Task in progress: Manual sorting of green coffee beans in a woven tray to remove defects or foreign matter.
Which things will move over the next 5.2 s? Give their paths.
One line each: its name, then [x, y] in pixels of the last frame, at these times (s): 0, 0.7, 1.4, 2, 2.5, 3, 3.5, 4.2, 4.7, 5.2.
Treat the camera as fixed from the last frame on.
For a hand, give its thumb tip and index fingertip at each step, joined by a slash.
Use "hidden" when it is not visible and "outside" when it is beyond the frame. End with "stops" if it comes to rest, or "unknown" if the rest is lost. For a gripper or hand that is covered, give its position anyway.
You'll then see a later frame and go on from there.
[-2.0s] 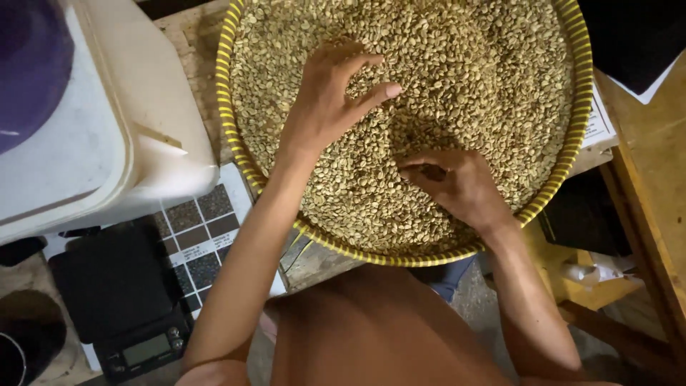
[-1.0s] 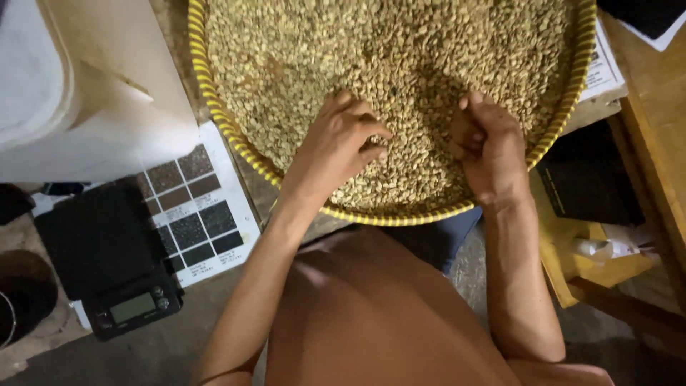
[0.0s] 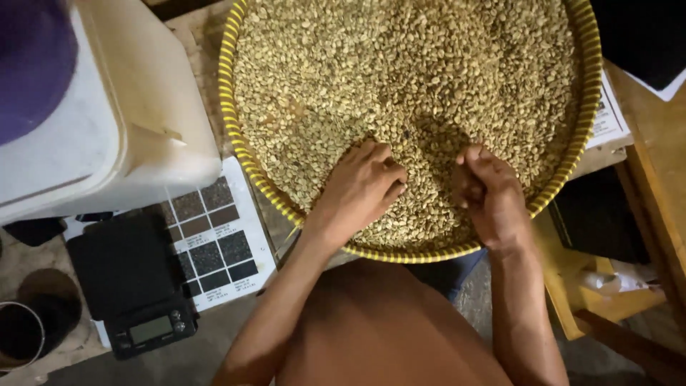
dark coffee bean: [406, 134] [450, 158] hidden hidden hidden hidden hidden hidden hidden hidden
left hand: [396, 184]/[400, 179] [444, 164]/[451, 152] [451, 196]/[478, 102] [444, 2]/[448, 14] [408, 86]/[408, 45] [383, 158]/[404, 146] [345, 122]/[355, 101] [345, 131]/[344, 110] [350, 147]/[346, 115] [377, 148]/[362, 154]
right hand: [474, 152]/[460, 159] [468, 145]/[461, 156] [535, 132]/[540, 154] [527, 140]/[528, 155] [540, 125]/[536, 139] [536, 123]/[527, 105] [426, 158]/[416, 146] [484, 107]/[478, 78] [445, 152]/[416, 124] [455, 158]/[438, 151]

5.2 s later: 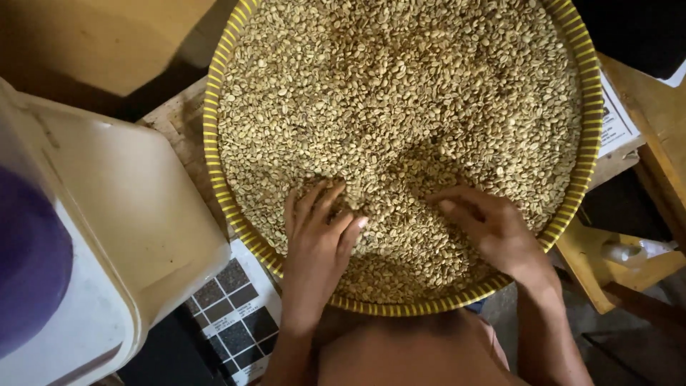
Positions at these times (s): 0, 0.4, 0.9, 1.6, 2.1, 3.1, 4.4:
left hand: [367, 220]/[355, 220] [382, 250]/[361, 192] [339, 165]/[356, 136] [363, 146]/[361, 124] [351, 127]/[356, 115] [371, 164]/[375, 149] [381, 151]/[385, 144]
right hand: [449, 214]/[432, 205] [439, 224]/[421, 207] [431, 151]/[417, 130] [482, 117]/[465, 85] [435, 170]/[422, 163] [413, 169]/[408, 154] [419, 157]/[414, 147]

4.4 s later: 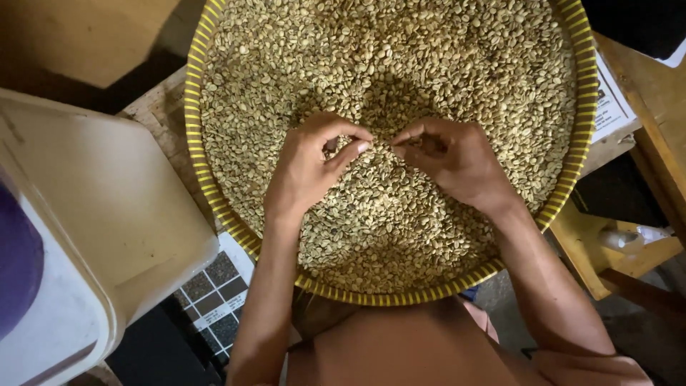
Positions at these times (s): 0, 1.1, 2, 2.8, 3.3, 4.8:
small handful of defective coffee beans: [431, 144] [449, 144] hidden hidden hidden hidden
left hand: [363, 145]/[367, 138] [357, 151]/[363, 143] [346, 151]/[347, 139] [356, 121]/[358, 117] [359, 125]/[358, 115] [336, 124]/[335, 108]
right hand: [401, 149]/[396, 139] [432, 117]/[413, 138] [426, 147]/[406, 141] [407, 100]/[387, 99] [392, 121]/[382, 112] [398, 134]/[385, 125]

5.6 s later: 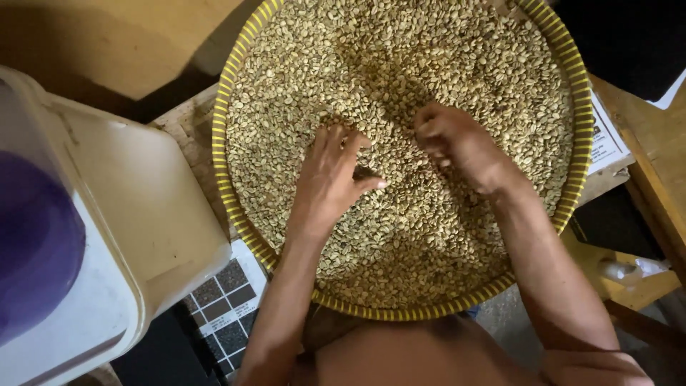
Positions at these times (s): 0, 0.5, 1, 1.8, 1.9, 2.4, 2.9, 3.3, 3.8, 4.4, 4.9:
small handful of defective coffee beans: hidden [446, 138] [440, 144] [429, 153] [434, 143] hidden hidden hidden hidden hidden hidden
left hand: [380, 178]/[366, 144] [380, 191]/[384, 187] [379, 170]/[380, 166] [368, 146]/[360, 134] [358, 147]/[359, 137] [350, 180]/[358, 161] [350, 172]/[357, 166] [341, 172]/[346, 167] [318, 144]/[319, 115] [343, 189]/[359, 187] [348, 168]/[356, 154]
right hand: [424, 128]/[411, 129] [424, 109]/[435, 132] [416, 127]/[415, 147] [408, 132]/[408, 157] [423, 125]/[418, 142] [403, 137]/[384, 144] [384, 161]/[373, 153] [381, 165]/[370, 157] [386, 139]/[377, 135] [420, 124]/[410, 117] [387, 160]/[377, 148]

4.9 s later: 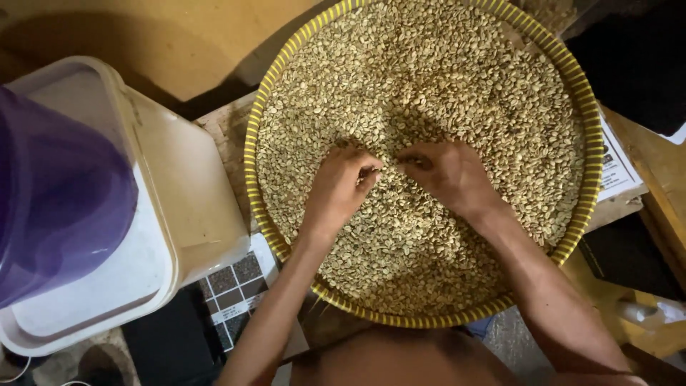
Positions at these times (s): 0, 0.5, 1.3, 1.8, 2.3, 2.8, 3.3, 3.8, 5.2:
pale coffee bean: hidden hidden hidden hidden hidden hidden [414, 201] [405, 173] hidden
left hand: [372, 179]/[380, 167] [365, 172]/[373, 162] [393, 134]/[409, 104] [351, 164]/[381, 160] [371, 174]/[383, 158] [400, 195]/[404, 190] [405, 200]/[408, 195] [396, 177]/[401, 167] [372, 91]/[377, 91]
right hand: [411, 173]/[402, 161] [416, 163]/[412, 156] [454, 122]/[440, 139] [459, 122]/[439, 120] [439, 147]/[422, 149] [442, 152]/[426, 148] [437, 155]/[423, 159] [420, 166]/[418, 173] [490, 112]/[471, 105]

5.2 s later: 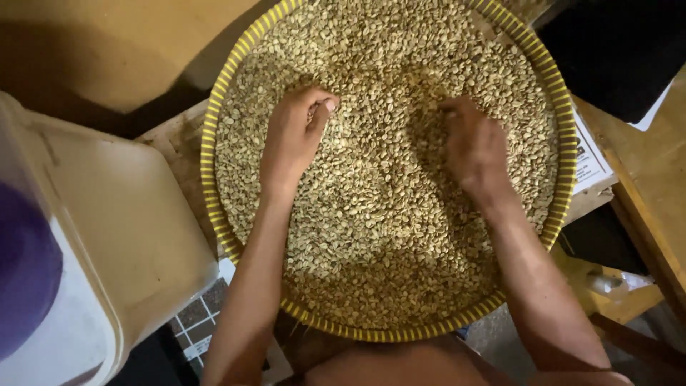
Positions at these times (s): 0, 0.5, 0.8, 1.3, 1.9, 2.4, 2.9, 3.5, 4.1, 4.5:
pale coffee bean: hidden hidden hidden [380, 173] [377, 171] [378, 174] [375, 138] hidden hidden hidden
left hand: [329, 105]/[335, 103] [329, 101]/[324, 115] [342, 109]/[327, 123] [369, 177]/[373, 170] [365, 174]/[372, 172] [374, 173]/[375, 169] [361, 142]/[365, 134] [349, 148]/[369, 146] [337, 133]/[352, 126] [345, 153]/[352, 141]
right hand: [456, 122]/[436, 113] [388, 149]/[362, 136] [420, 125]/[396, 114] [405, 87]/[382, 87] [412, 105]/[387, 98] [410, 106]/[388, 99] [385, 138]/[374, 143] [440, 66]/[443, 99] [410, 114]/[404, 117] [404, 137]/[391, 135]

